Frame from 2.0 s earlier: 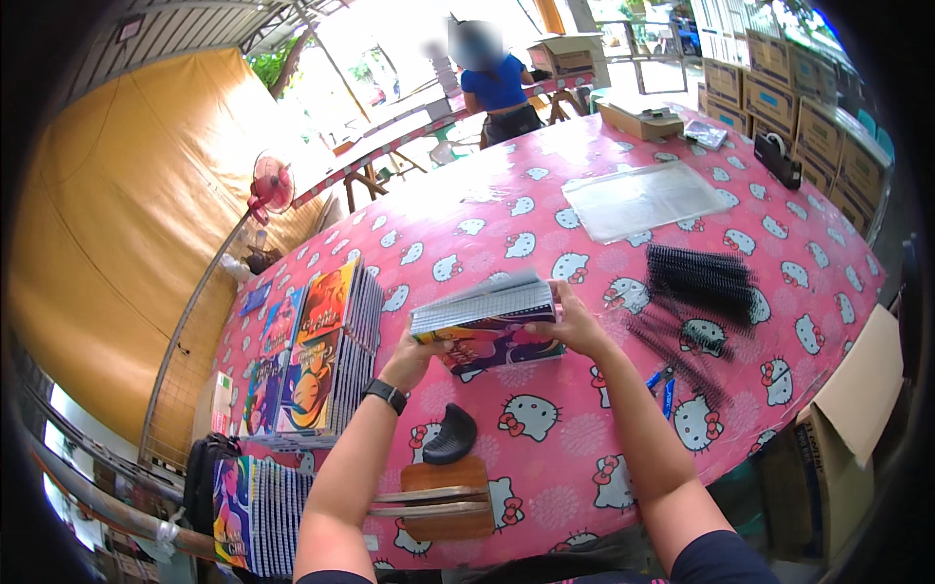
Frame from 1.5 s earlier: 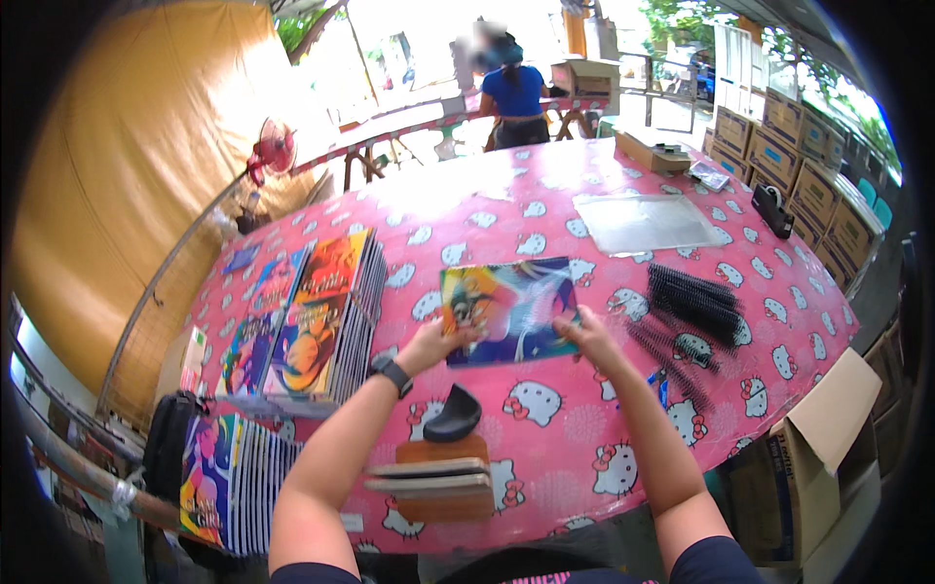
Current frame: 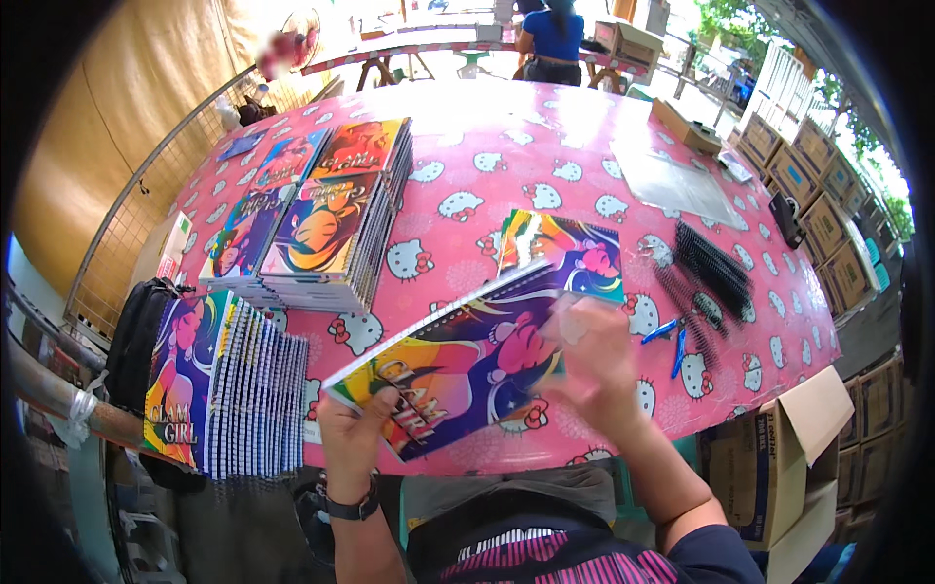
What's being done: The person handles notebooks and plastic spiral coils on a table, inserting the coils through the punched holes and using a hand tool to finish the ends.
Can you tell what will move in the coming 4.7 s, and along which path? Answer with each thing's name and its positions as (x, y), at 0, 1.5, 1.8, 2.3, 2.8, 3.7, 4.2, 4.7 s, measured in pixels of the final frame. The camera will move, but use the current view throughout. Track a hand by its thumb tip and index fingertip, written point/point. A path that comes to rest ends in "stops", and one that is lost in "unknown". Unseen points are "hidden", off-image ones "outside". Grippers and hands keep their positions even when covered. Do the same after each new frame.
black curved hand tool: (492, 316) (492, 316) (492, 316) (492, 316) (492, 316) (492, 320) (556, 334) (564, 345)
black spiral coil: hidden (725, 288) (631, 336) (600, 363) (599, 354) (580, 392) stops
left hand: (390, 387)/(386, 367) (357, 343)/(373, 323) (516, 387)/(461, 328) (561, 378)/(543, 352) (545, 386)/(550, 366) (552, 386)/(550, 371) (549, 381)/(545, 365) (519, 388)/(507, 343)
right hand: (537, 386)/(541, 344) (719, 280)/(717, 272) (623, 355)/(609, 327) (591, 373)/(584, 355) (588, 365)/(587, 355) (501, 348)/(491, 308) (563, 356)/(554, 334) (582, 354)/(571, 348)

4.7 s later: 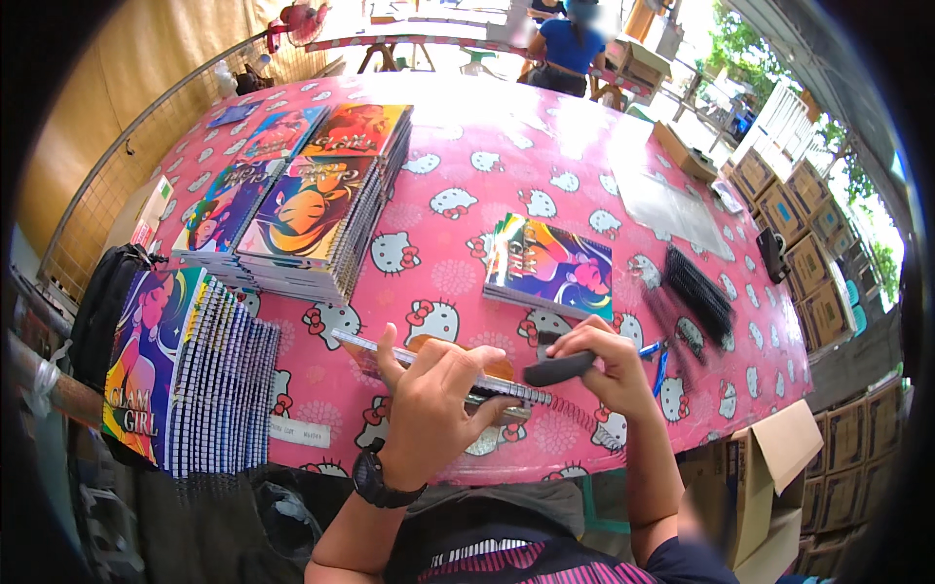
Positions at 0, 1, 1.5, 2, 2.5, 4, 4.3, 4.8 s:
Glam Girl notebook: (431, 372) (439, 371) (452, 370) (463, 371) (468, 373) (476, 377) (535, 319) (151, 357)
black curved hand tool: (558, 365) (532, 377) (493, 362) (463, 329) (439, 314) (487, 329) stops
black spiral coil: (567, 409) (566, 423) (556, 410) (516, 392) (497, 378) hidden hidden hidden
left hand: (504, 405)/(499, 358) (413, 368)/(361, 313) (395, 356)/(366, 313) (398, 352)/(373, 311) (398, 350)/(374, 310) (483, 379)/(407, 309) (456, 409)/(421, 350) (90, 391)/(82, 378)
right hand: (571, 374)/(561, 367) (544, 369)/(523, 347) (524, 350)/(500, 333) (492, 345)/(471, 324) (474, 324)/(443, 306) (549, 401)/(546, 362) (752, 286)/(769, 235) (191, 227)/(202, 224)

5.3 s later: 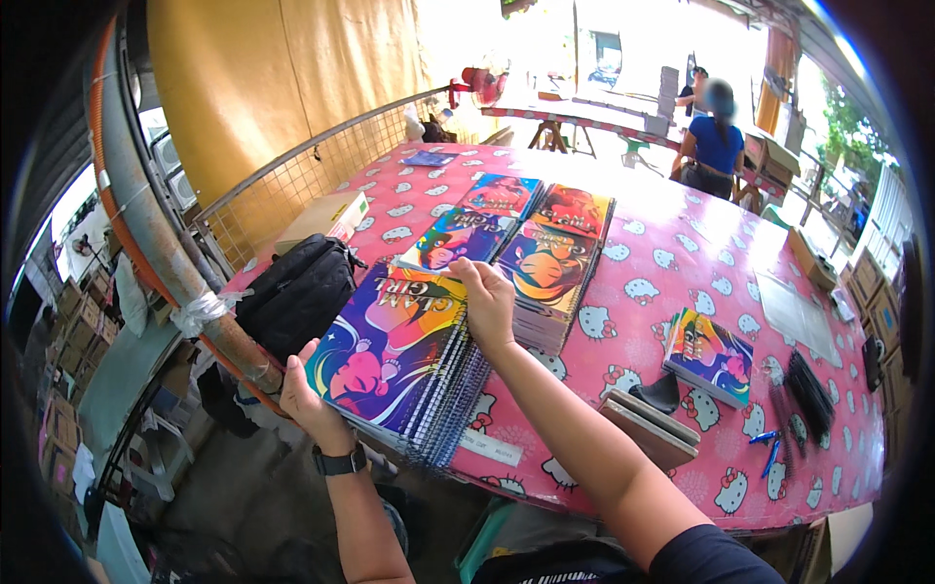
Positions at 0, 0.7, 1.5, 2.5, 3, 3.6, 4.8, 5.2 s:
Glam Girl notebook: (386, 345) (491, 319) stops
Glam Girl notebook: (710, 355) (723, 359) (631, 435) (627, 422) (623, 455) (632, 433) (614, 450) (642, 446)
black spiral coil: hidden hidden hidden hidden hidden hidden (807, 418) (769, 437)
left hand: (286, 358)/(310, 341) (358, 512)/(377, 499) (585, 405)/(602, 400) (638, 395)/(631, 373) (627, 409)/(614, 388) (589, 394)/(594, 370) (595, 386)/(598, 362) (694, 461)/(700, 421)
right hand: (462, 263)/(451, 267) (693, 351)/(698, 330) (652, 502)/(654, 470) (699, 465)/(704, 455) (688, 487)/(694, 475) (710, 457)/(699, 436) (810, 419)/(815, 407) (773, 444)/(770, 421)

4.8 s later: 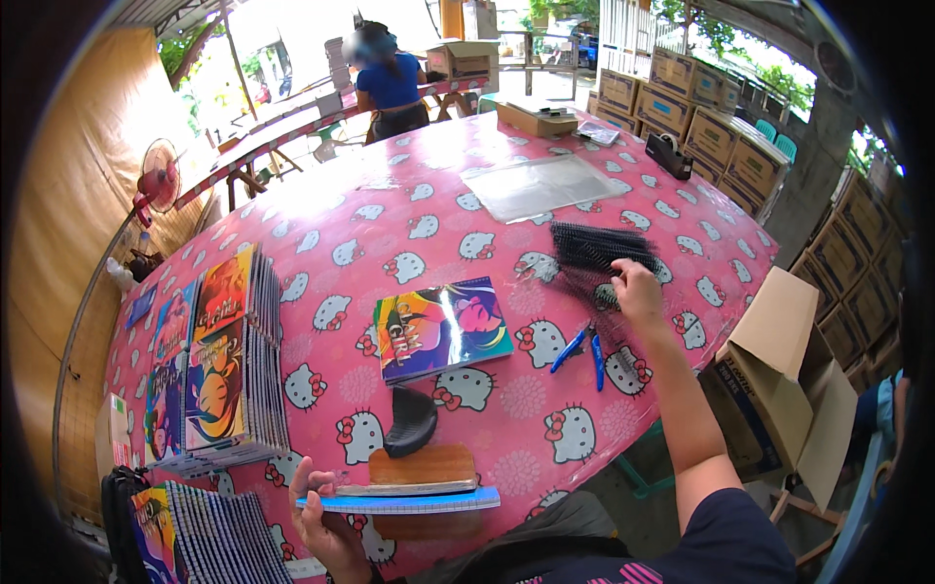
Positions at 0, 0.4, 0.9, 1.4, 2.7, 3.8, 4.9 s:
Glam Girl notebook: (399, 502) (393, 504) (394, 489) (390, 497) (387, 500) (385, 505) (413, 482)
black curved hand tool: (411, 422) (411, 422) (411, 422) (411, 422) (497, 430) (481, 489) (389, 439)
black spiral coil: (614, 280) (537, 406) (534, 457) (515, 482) (559, 491) (513, 491) (437, 481)
left hand: (301, 495)/(298, 458) (442, 513)/(402, 482) (468, 487)/(464, 475) (504, 503)/(494, 488) (492, 508)/(480, 485) (423, 508)/(373, 475) (368, 488)/(320, 463)
right hand: (618, 279)/(615, 262) (550, 412)/(524, 387) (524, 465)/(513, 453) (516, 485)/(488, 458) (556, 428)/(482, 429) (490, 504)/(449, 476) (409, 475)/(398, 452)

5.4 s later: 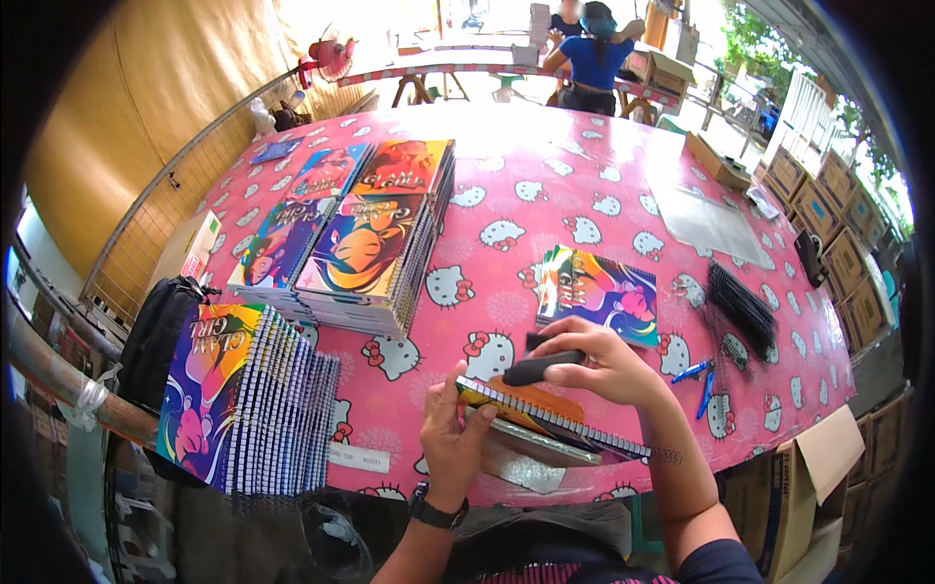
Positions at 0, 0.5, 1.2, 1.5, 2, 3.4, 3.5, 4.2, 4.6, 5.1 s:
Glam Girl notebook: (549, 419) (594, 429) (590, 453) (605, 439) (253, 538) (216, 374) stops
Glam Girl notebook: (599, 292) (599, 292) (599, 292) (599, 292) (599, 292) (601, 297) (597, 299) (513, 382) (531, 429) (498, 418)
black curved hand tool: (544, 364) (571, 371) stops
black spiral coil: (562, 423) (600, 432) hidden hidden hidden hidden hidden hidden hidden hidden
left hand: (494, 404)/(458, 360) (526, 408)/(523, 384) (591, 453)/(594, 438) (607, 434)/(595, 393) (255, 517)/(136, 408) (290, 533)/(287, 510) (359, 548)/(328, 515) (426, 411)/(411, 360) (457, 402)/(457, 378) (401, 368)/(412, 357)
right hand: (554, 388)/(534, 365) (621, 408)/(625, 363) (614, 474)/(613, 448) (636, 442)/(635, 411) (201, 540)/(102, 480) (599, 334)/(597, 315) (596, 339)/(595, 320) (608, 444)/(641, 371) (601, 461)/(609, 436) (569, 434)/(569, 408)

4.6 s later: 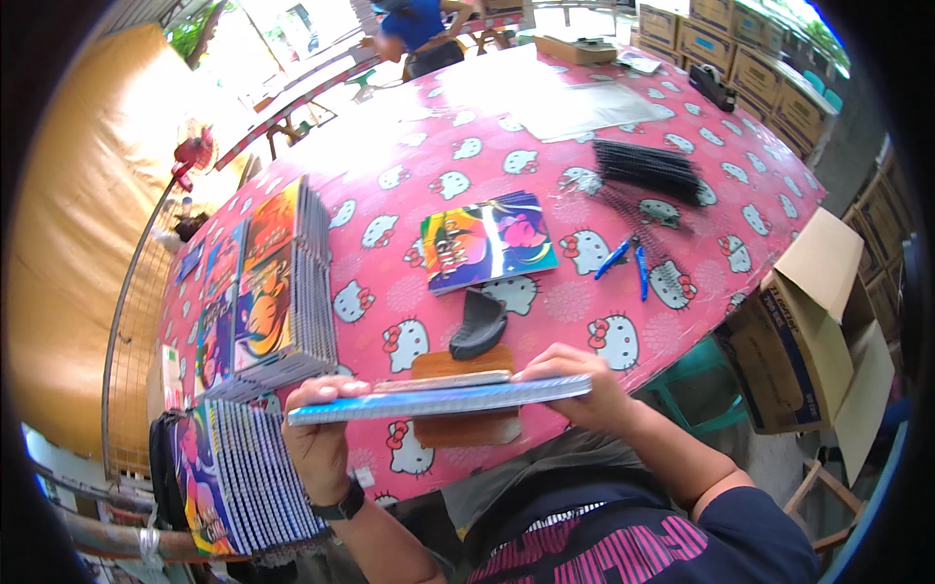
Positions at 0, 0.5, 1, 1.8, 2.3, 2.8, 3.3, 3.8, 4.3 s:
Glam Girl notebook: (441, 400) (424, 397) (427, 402) (415, 385) (406, 385) (414, 388) (418, 391) (408, 387) (411, 389)
black curved hand tool: (479, 324) (479, 324) (479, 324) (479, 324) (479, 324) (479, 324) (479, 324) (475, 325) (544, 345)
black spiral coil: hidden hidden (644, 236) (554, 346) (542, 344) (576, 331) (546, 385) (569, 393) (569, 393)
left hand: (346, 410)/(328, 393) (318, 400)/(327, 386) (320, 405)/(317, 380) (522, 373)/(509, 355) (488, 381)/(490, 372) (485, 387)/(487, 381) (512, 401)/(501, 383) (521, 401)/(514, 381) (526, 392)/(507, 374)
right hand: (532, 397)/(520, 372) (466, 391)/(457, 366) (624, 235)/(633, 227) (569, 354)/(543, 325) (540, 356)/(532, 344) (534, 375)/(533, 370) (532, 403)/(526, 382) (502, 347)/(484, 325) (553, 380)/(547, 332)

